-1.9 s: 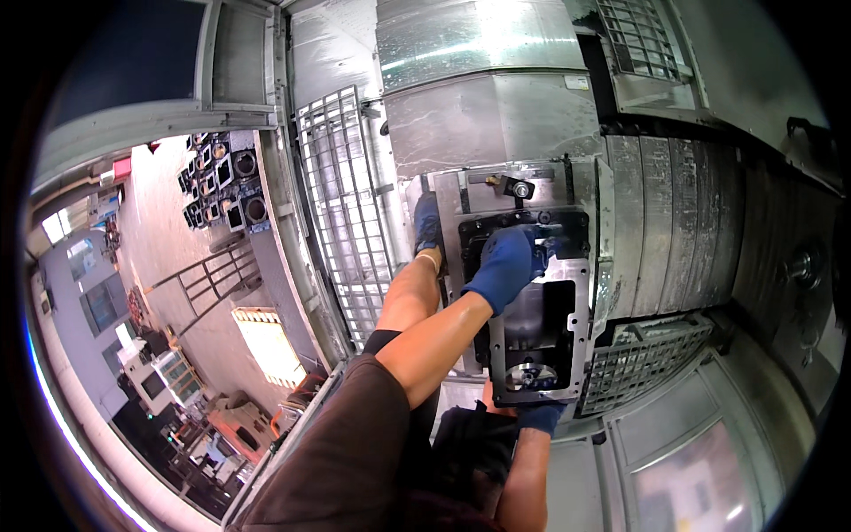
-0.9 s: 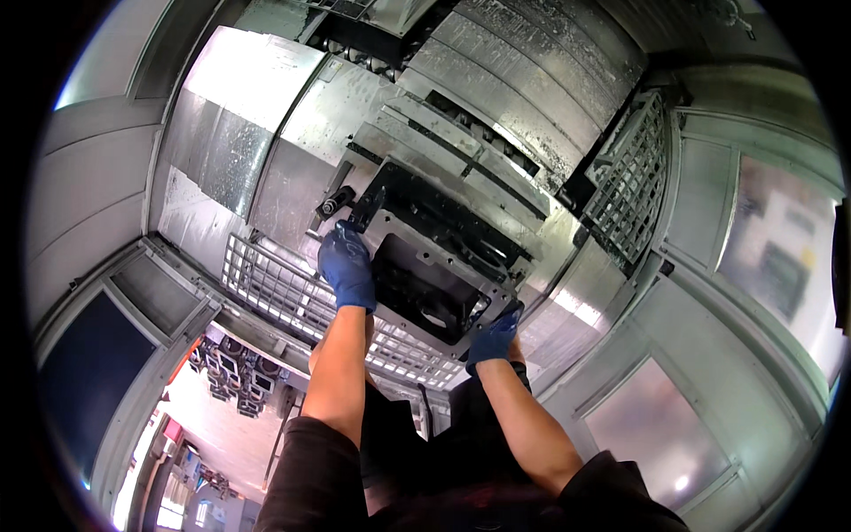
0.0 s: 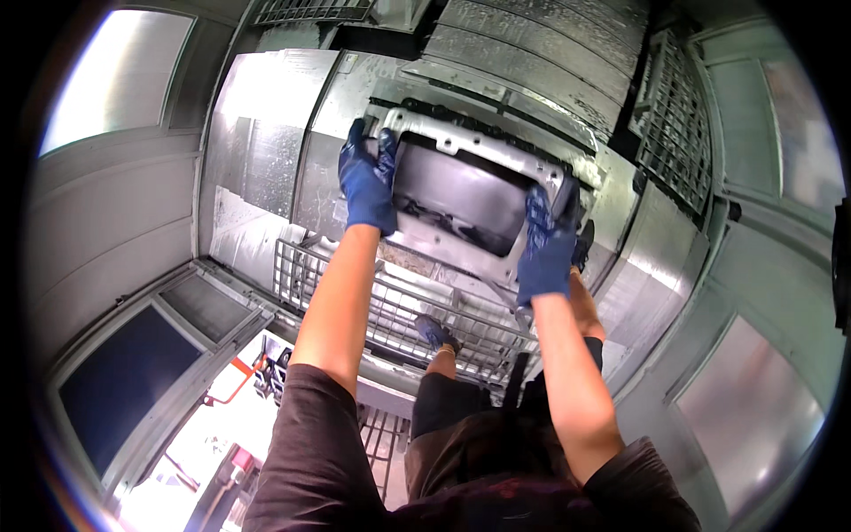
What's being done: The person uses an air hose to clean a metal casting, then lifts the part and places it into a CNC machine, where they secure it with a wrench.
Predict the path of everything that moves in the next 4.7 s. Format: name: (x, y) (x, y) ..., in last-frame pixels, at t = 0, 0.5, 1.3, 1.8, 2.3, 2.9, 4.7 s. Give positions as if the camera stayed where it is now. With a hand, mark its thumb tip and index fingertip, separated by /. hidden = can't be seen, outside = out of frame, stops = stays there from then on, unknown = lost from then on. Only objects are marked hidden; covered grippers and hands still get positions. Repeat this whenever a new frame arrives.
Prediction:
left hand: (387, 135)/(364, 125) (411, 144)/(382, 131) (407, 140)/(380, 134) (399, 147)/(375, 138) (401, 170)/(376, 154) (401, 154)/(375, 145) (401, 145)/(388, 149)
right hand: (548, 204)/(563, 183) (550, 193)/(564, 181) (552, 189)/(567, 181) (548, 209)/(561, 189) (535, 239)/(546, 227) (553, 211)/(563, 194) (563, 185)/(530, 186)

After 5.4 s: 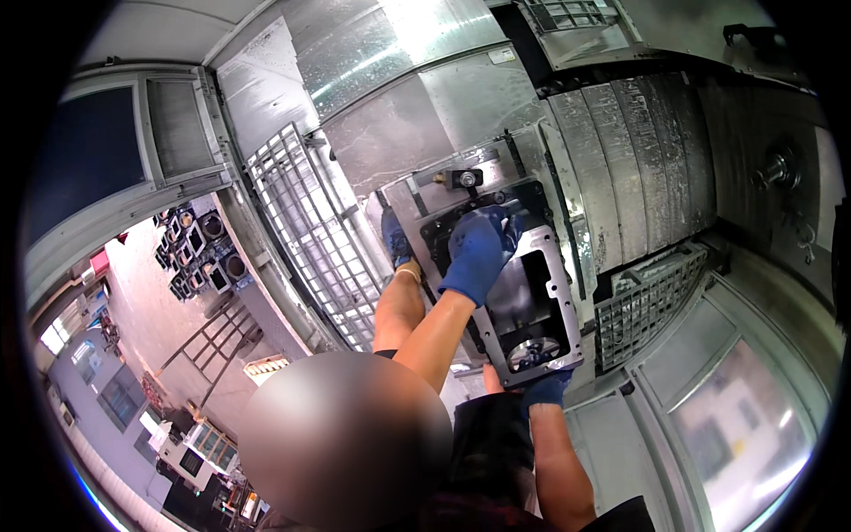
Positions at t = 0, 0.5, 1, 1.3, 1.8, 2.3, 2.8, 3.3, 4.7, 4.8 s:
left hand: (512, 220)/(501, 215) (515, 223)/(500, 226) (504, 212)/(502, 213) (467, 210)/(463, 220) (468, 205)/(456, 221) (485, 212)/(479, 224) (487, 209)/(478, 224) (479, 220)/(476, 213) (514, 224)/(508, 222) (513, 224)/(507, 223)
right hand: (575, 355)/(552, 341) (563, 367)/(546, 358) (562, 353)/(549, 342) (522, 353)/(519, 342) (526, 355)/(517, 349) (506, 341)/(506, 335) (511, 346)/(507, 336) (533, 353)/(528, 340) (553, 359)/(546, 351) (559, 360)/(544, 350)

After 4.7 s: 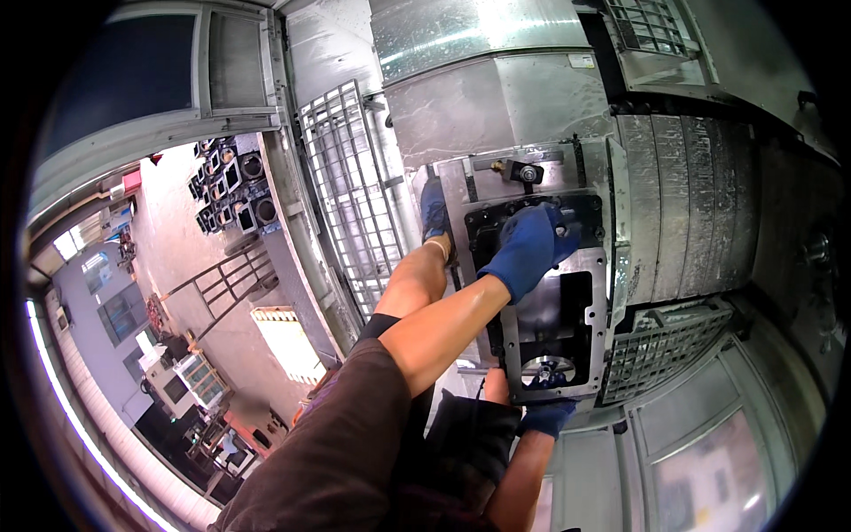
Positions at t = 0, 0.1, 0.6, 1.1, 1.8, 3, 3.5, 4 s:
left hand: (568, 234)/(562, 231) (567, 234)/(560, 231) (560, 235)/(548, 233) (571, 234)/(556, 230) (558, 214)/(545, 217) (572, 243)/(575, 200) (569, 238)/(565, 202) (571, 241)/(572, 205)
right hand: (566, 382)/(561, 372) (571, 385)/(559, 371) (574, 387)/(557, 371) (570, 386)/(557, 375) (579, 372)/(563, 357) (577, 362)/(578, 352) (580, 370)/(583, 352) (581, 369)/(582, 355)

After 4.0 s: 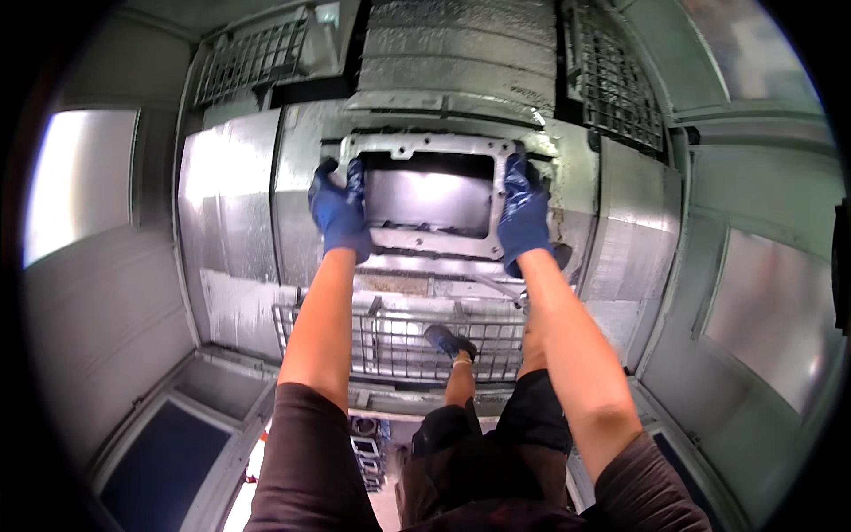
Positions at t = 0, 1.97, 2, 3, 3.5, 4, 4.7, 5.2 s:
steel strap clamp with nut: hidden (535, 206) (537, 207) (528, 213) stops
left hand: (359, 167)/(332, 162) (488, 189)/(474, 148) (487, 189)/(474, 149) (531, 202)/(529, 190) (513, 216)/(522, 194) stops
right hand: (513, 163)/(510, 161) (544, 206)/(534, 193) (544, 207)/(537, 194) (528, 222)/(525, 211) (533, 233)/(532, 208) (529, 229)/(526, 202) (539, 226)/(534, 191) (535, 225)/(532, 189)

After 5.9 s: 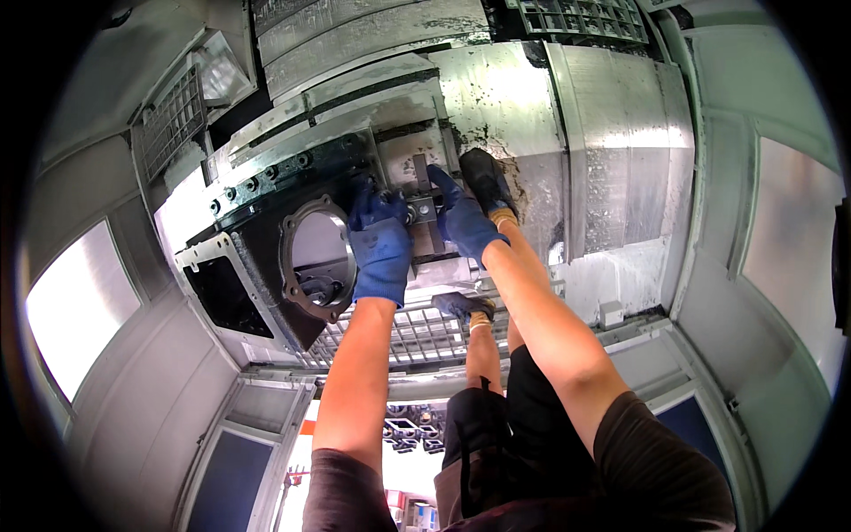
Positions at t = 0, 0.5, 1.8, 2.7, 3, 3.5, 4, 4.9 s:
steel strap clamp with nut: (420, 210) (411, 210) (445, 191) (438, 189) (439, 189) (435, 189) (435, 186) hidden
left hand: (400, 221)/(401, 196) (430, 272)/(415, 250) (487, 339)/(489, 333) (461, 346)/(467, 336) (454, 356)/(455, 349) (244, 373)/(223, 370) (218, 293)/(195, 292) (229, 332)/(206, 323)
right hand: (447, 216)/(430, 173) (416, 221)/(418, 198) (423, 181)/(444, 190) (419, 190)/(438, 168) (414, 193)/(450, 167) (430, 198)/(440, 171) (426, 198)/(457, 192) (213, 281)/(193, 248)

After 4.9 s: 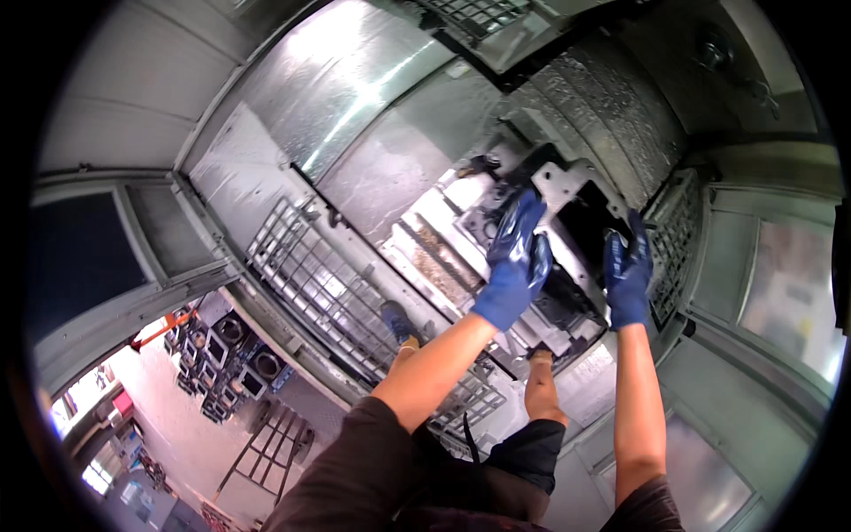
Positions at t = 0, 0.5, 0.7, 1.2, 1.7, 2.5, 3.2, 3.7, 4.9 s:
steel strap clamp with nut: (481, 165) (481, 165) (481, 165) (481, 165) (481, 165) (474, 182) (466, 178) hidden (480, 185)
left hand: (541, 240)/(538, 206) (422, 374)/(422, 366) (448, 359)/(445, 360) (452, 203)/(441, 165) (403, 254)/(408, 238) (473, 209)/(470, 169) (478, 177)/(456, 149) (466, 203)/(471, 193) (482, 190)/(482, 160)
right hand: (614, 236)/(631, 214) (565, 233)/(577, 230) (563, 230)/(573, 231) (561, 239)/(573, 242) (561, 232)/(575, 243) (490, 179)/(486, 173) (480, 160)/(483, 169) (475, 159)/(478, 165) (488, 171)/(503, 197)

